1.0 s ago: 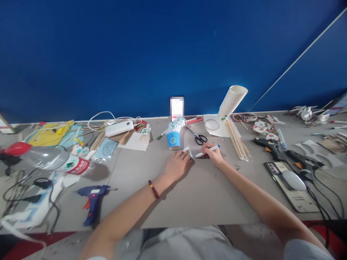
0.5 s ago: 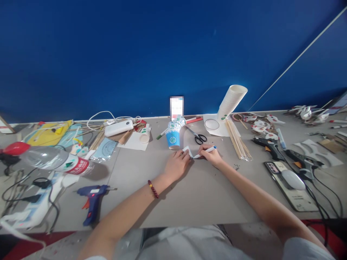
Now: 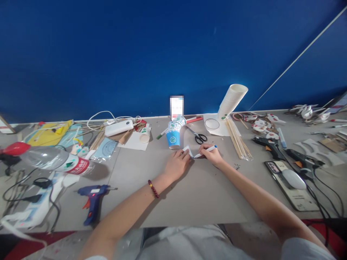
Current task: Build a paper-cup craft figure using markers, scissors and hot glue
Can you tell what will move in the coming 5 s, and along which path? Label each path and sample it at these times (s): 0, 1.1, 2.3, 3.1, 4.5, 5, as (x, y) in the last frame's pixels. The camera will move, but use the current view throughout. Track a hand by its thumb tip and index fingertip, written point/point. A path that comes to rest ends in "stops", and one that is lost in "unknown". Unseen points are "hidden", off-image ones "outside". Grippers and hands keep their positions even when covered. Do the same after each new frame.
right hand: (201, 151)/(201, 154) (203, 148)/(202, 150) (196, 149)/(198, 156) (199, 146)/(200, 153) (197, 150)/(195, 149) (196, 151)/(193, 150)

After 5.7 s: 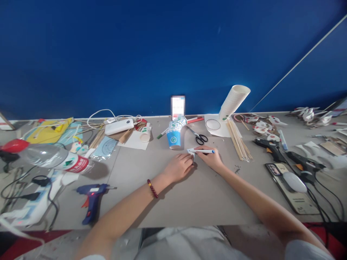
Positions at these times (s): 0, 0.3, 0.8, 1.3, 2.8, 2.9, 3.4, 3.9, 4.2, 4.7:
white marker with blue cap: (202, 151) (204, 150) (206, 150) (209, 148) (203, 149) (203, 149) (206, 147) stops
right hand: (198, 152)/(195, 151) (199, 151)/(196, 151) (202, 151)/(199, 151) (204, 149)/(202, 148) (198, 149)/(198, 149) (198, 149)/(197, 149) (200, 148)/(200, 148) stops

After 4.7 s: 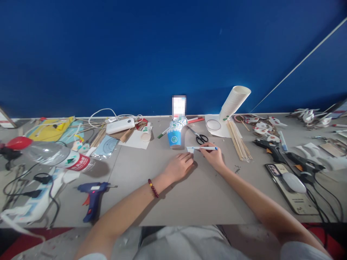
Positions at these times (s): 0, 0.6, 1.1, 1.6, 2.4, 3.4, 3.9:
left hand: (193, 165)/(195, 161) (194, 166)/(196, 163) (194, 169)/(193, 168) (192, 168)/(193, 165) stops

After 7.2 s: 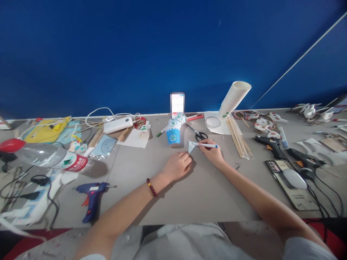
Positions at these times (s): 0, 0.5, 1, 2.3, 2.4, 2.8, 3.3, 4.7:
white marker with blue cap: (207, 145) (204, 146) (204, 146) (208, 145) (207, 145) (207, 146) (209, 147) (199, 152)
left hand: (190, 164)/(190, 164) (191, 164)/(190, 164) (192, 163)/(191, 164) (192, 163)/(191, 164) (192, 163)/(191, 164) (192, 163)/(191, 164) (192, 163)/(192, 163) (189, 158)/(186, 156)
right hand: (200, 145)/(199, 145) (198, 145)/(196, 144) (198, 146)/(197, 145) (201, 145)/(200, 145) (200, 145)/(199, 145) (202, 146)/(200, 147) (203, 147)/(202, 148) (199, 152)/(199, 152)

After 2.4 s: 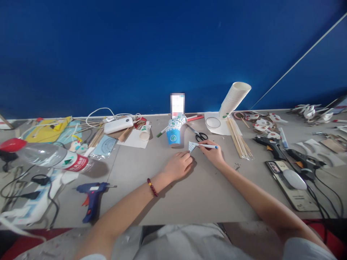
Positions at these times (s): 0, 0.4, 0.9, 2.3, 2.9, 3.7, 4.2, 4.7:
white marker with blue cap: (207, 146) (208, 147) (209, 147) (199, 152) (198, 152) (198, 155) (214, 133) (215, 135)
left hand: (192, 164)/(191, 164) (192, 164)/(191, 164) (192, 164)/(192, 164) (189, 159)/(186, 156) (188, 159)/(186, 156) (189, 163)/(186, 162) (159, 134)/(162, 129) (156, 142)/(158, 141)
right hand: (201, 145)/(199, 146) (202, 147)/(200, 147) (203, 147)/(202, 148) (199, 153)/(199, 153) (196, 154)/(196, 153) (195, 156)/(193, 157) (213, 137)/(213, 132) (216, 139)/(213, 132)

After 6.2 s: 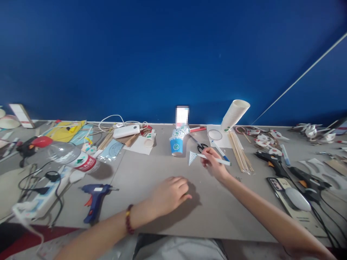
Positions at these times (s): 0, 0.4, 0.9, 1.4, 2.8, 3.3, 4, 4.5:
white marker with green cap: (214, 159) (204, 155) (202, 154) stops
left hand: (189, 196)/(186, 192) (198, 179)/(195, 173) stops
right hand: (204, 153)/(204, 155) (193, 150)/(195, 153) (191, 152)/(196, 158) (191, 153)/(196, 160) (192, 152)/(196, 158) (192, 153)/(198, 159) (192, 150)/(196, 156) (191, 150)/(196, 156)

